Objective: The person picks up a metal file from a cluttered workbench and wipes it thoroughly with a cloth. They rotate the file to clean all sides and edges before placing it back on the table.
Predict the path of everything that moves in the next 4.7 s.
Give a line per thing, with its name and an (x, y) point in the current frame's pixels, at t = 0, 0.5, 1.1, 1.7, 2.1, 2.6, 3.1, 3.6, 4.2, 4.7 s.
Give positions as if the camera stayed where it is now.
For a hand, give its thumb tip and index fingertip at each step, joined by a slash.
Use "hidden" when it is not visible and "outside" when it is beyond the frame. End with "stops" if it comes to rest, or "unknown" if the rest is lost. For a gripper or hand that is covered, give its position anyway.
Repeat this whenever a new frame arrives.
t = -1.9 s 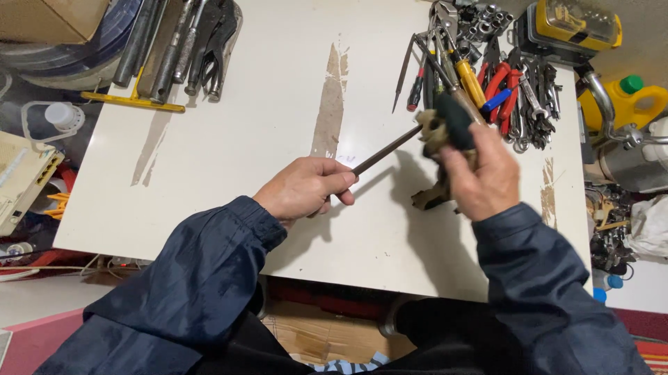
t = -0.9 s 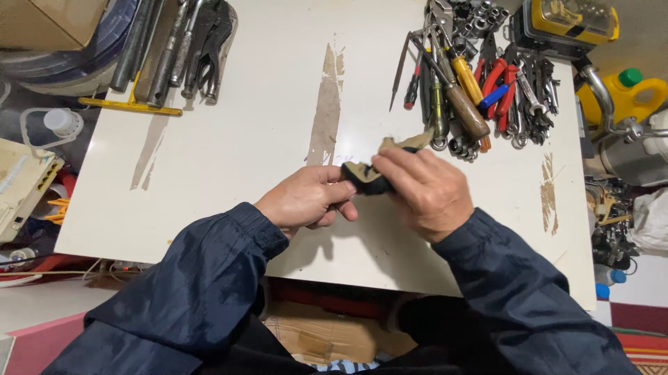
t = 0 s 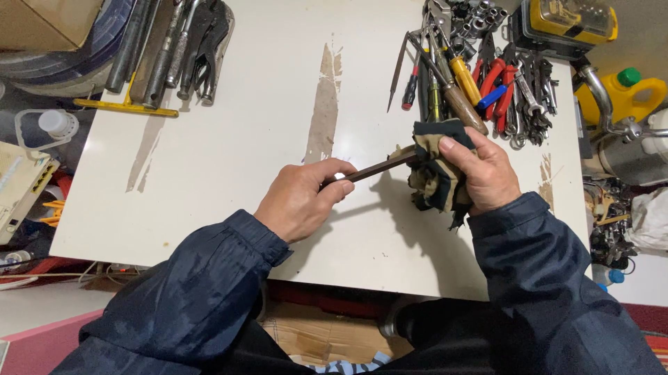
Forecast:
flat metal file: (374, 170) (373, 171) (377, 179) (373, 165) (365, 148) (362, 153) (367, 154) (371, 145) (373, 148) (362, 163)
dark green and tan cloth: (438, 171) (436, 175) (440, 166) (436, 170) (437, 153) (384, 143) (414, 140) (348, 165) (344, 171) (381, 148)
left hand: (346, 185)/(355, 178) (343, 179)/(348, 174) (356, 188)/(364, 200) (346, 179)/(355, 181) (334, 157)/(346, 182) (330, 143)/(348, 173) (329, 137)/(347, 175) (326, 136)/(345, 180) (330, 129)/(349, 182) (334, 136)/(352, 179)
right hand: (437, 140)/(436, 135) (426, 147)/(427, 145) (445, 126)/(445, 123) (459, 113)/(443, 120) (464, 102)/(474, 103) (378, 154)/(387, 144) (419, 131)/(428, 114) (352, 179)/(350, 167) (349, 186)/(341, 172) (376, 149)/(386, 141)

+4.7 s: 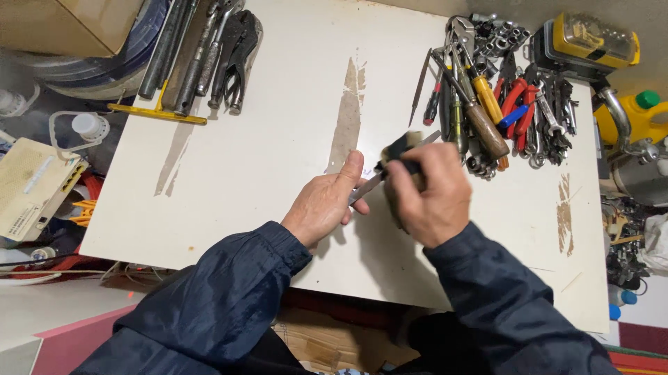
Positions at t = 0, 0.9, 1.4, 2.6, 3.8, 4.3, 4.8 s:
flat metal file: (380, 177) (397, 165) (390, 173) (387, 164) (391, 172) (394, 172) (399, 181)
dark green and tan cloth: (400, 162) (363, 186) (448, 153) (390, 164) (444, 164) (438, 172) (451, 167)
left hand: (356, 151)/(368, 191) (351, 149)/(360, 200) (361, 149)/(373, 204) (361, 179)/(371, 183) (364, 182)/(373, 193) (365, 184)/(375, 179) (374, 191)/(382, 202)
right hand: (394, 163)/(405, 157) (359, 200)/(356, 183) (461, 131)/(468, 111) (396, 172)/(393, 156) (458, 128)/(461, 116) (460, 127)/(468, 116) (474, 120)/(479, 115)

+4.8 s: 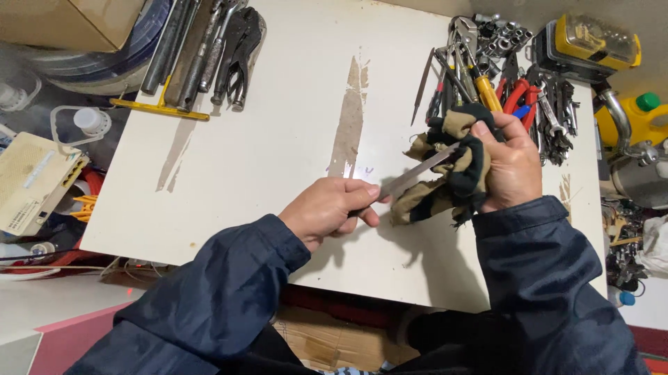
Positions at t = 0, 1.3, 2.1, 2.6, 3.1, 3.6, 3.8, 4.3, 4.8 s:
flat metal file: (403, 179) (395, 161) (393, 163) (391, 160) (389, 163) (388, 158) (395, 156) (400, 157) (402, 170)
dark green and tan cloth: (454, 167) (369, 180) (369, 176) (369, 175) (364, 180) (367, 174) (370, 167) (375, 167) (459, 159)
left hand: (378, 189)/(386, 201) (354, 146)/(366, 185) (353, 147)/(363, 193) (354, 142)/(364, 191) (352, 140)/(362, 192) (354, 140)/(366, 187) (353, 146)/(368, 190) (354, 150)/(366, 194) (372, 185)/(385, 192)
right hand: (478, 120)/(483, 115) (363, 200)/(361, 188) (365, 202)/(353, 197) (364, 199)/(355, 192) (353, 209)/(345, 202) (358, 203)/(348, 193) (368, 191)/(362, 181) (373, 194)/(364, 185) (477, 129)/(483, 109)

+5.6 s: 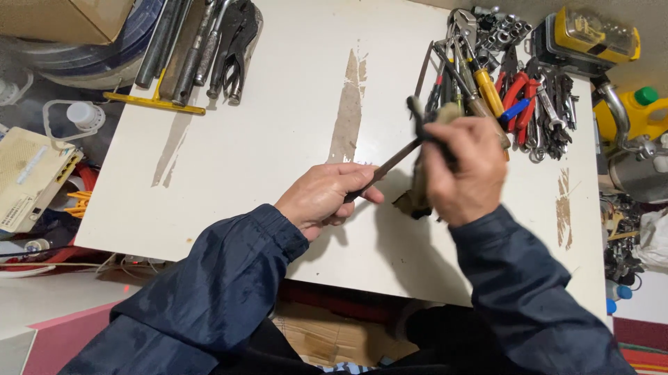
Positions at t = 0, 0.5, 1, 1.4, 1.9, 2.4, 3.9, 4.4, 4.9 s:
flat metal file: (391, 164) (394, 164) (390, 168) (404, 171) (408, 161) (390, 159) (394, 147) (389, 158) (392, 164)
dark green and tan cloth: (430, 151) (444, 153) (441, 183) (453, 171) (462, 168) (402, 161) (376, 174) (388, 163) (428, 158)
left hand: (370, 173)/(381, 176) (368, 173)/(381, 178) (366, 181)/(375, 173) (378, 186)/(391, 196) (376, 179)/(384, 199) (373, 145)/(384, 174) (357, 129)/(370, 181) (359, 133)/(380, 178) (373, 151)/(381, 193)
right hand: (432, 140)/(427, 128) (462, 124)/(461, 107) (441, 141)/(440, 132) (469, 126)/(462, 114) (485, 118)/(473, 109) (395, 165)/(393, 152) (375, 180)/(373, 161) (387, 171)/(384, 154) (441, 138)/(442, 125)

